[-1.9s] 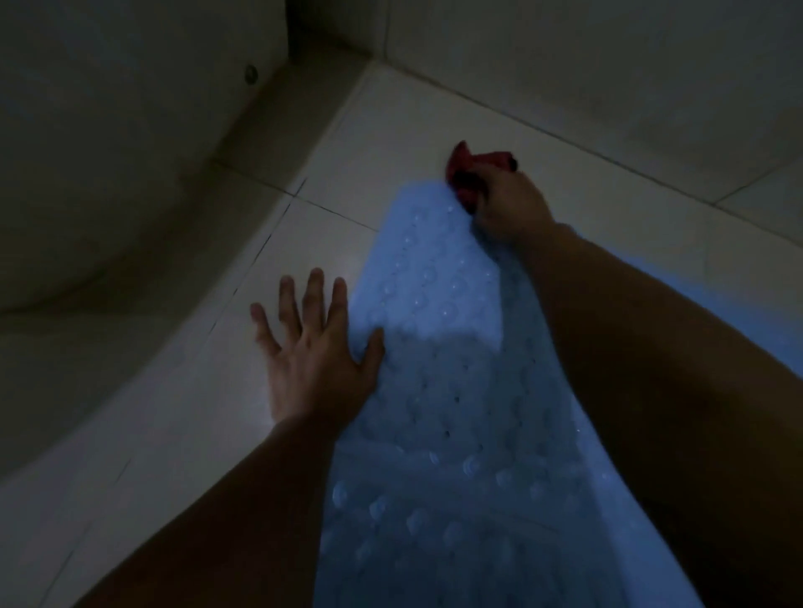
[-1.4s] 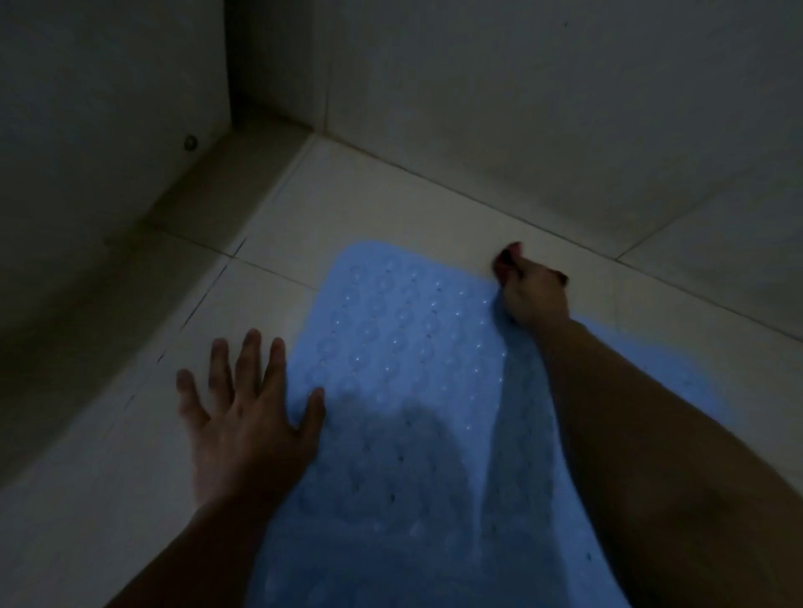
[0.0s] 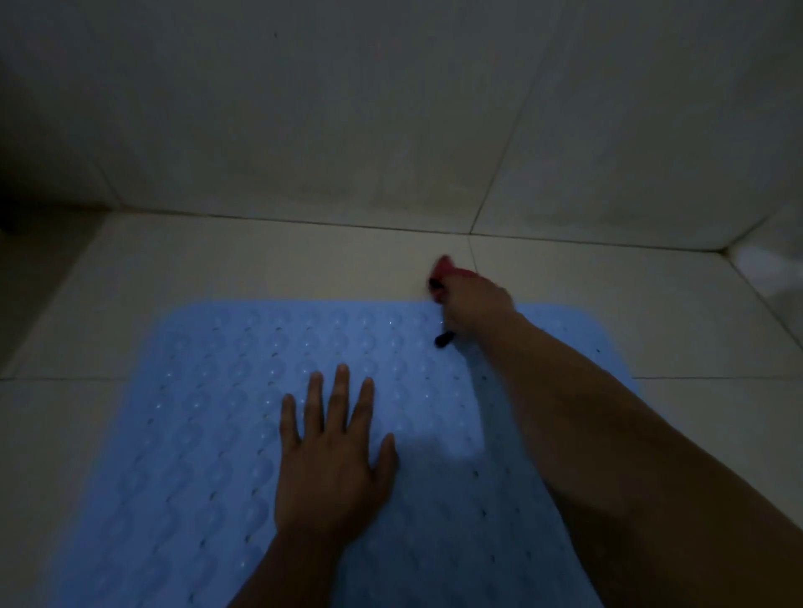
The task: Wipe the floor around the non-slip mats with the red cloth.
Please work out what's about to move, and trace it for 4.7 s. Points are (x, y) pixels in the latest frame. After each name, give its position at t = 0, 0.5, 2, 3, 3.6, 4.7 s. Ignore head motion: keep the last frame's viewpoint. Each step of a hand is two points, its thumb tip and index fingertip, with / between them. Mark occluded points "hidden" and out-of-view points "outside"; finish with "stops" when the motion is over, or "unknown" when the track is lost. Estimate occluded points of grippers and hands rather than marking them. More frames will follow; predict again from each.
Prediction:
red cloth with black trim: (449, 283) (410, 278) (760, 589) outside outside hidden
left hand: (388, 442)/(363, 390) (386, 443)/(362, 388) (388, 438)/(359, 382) outside outside unknown
right hand: (438, 327)/(448, 279) (402, 311)/(390, 281) outside/(704, 584) outside outside unknown

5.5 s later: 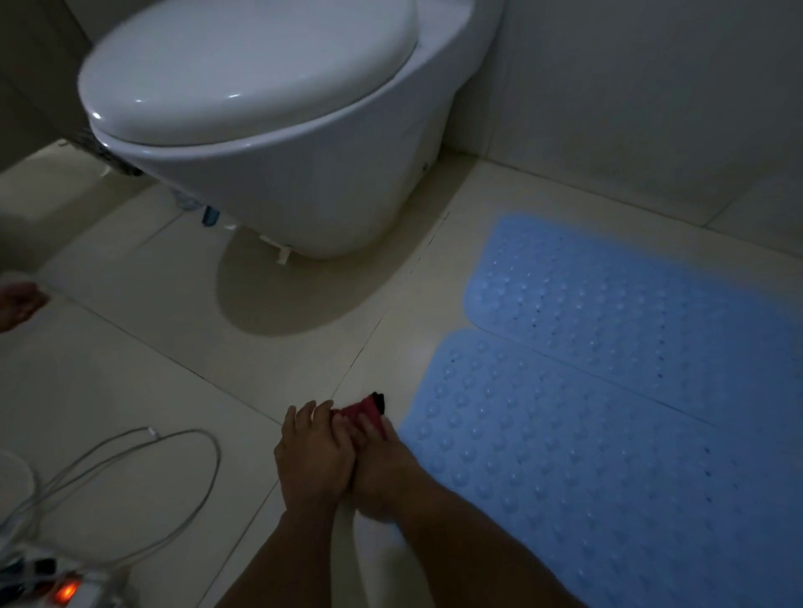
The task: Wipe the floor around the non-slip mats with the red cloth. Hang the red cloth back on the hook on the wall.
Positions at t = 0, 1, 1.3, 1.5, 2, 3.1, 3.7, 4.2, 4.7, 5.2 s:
red cloth with black trim: (360, 416) (443, 283) (452, 256) (458, 247) (467, 233) hidden hidden hidden hidden hidden
left hand: (335, 420)/(329, 407) (448, 358)/(424, 329) stops
right hand: (344, 480)/(335, 427) (427, 304)/(430, 277) (437, 272)/(441, 253) (443, 267)/(447, 241) (453, 249)/(456, 229) outside unknown

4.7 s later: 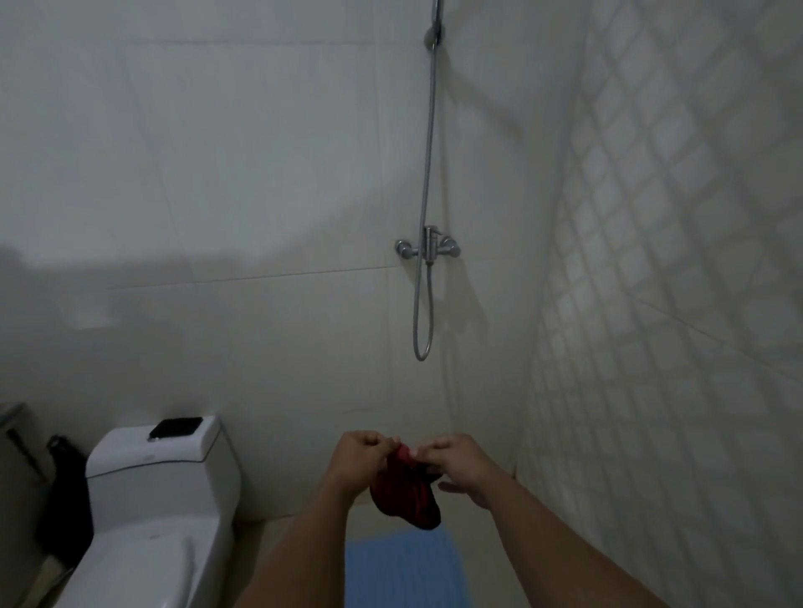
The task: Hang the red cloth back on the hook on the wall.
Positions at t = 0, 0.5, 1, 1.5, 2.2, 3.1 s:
red cloth with black trim: (404, 486) (444, 470) (414, 442) (176, 511) outside hidden
left hand: (398, 440)/(390, 466) (437, 418)/(428, 412) (390, 409)/(376, 407) (127, 458)/(103, 480) unknown
right hand: (408, 451)/(414, 461) (435, 394)/(441, 401) (420, 413)/(419, 407) (210, 421)/(223, 435) outside unknown

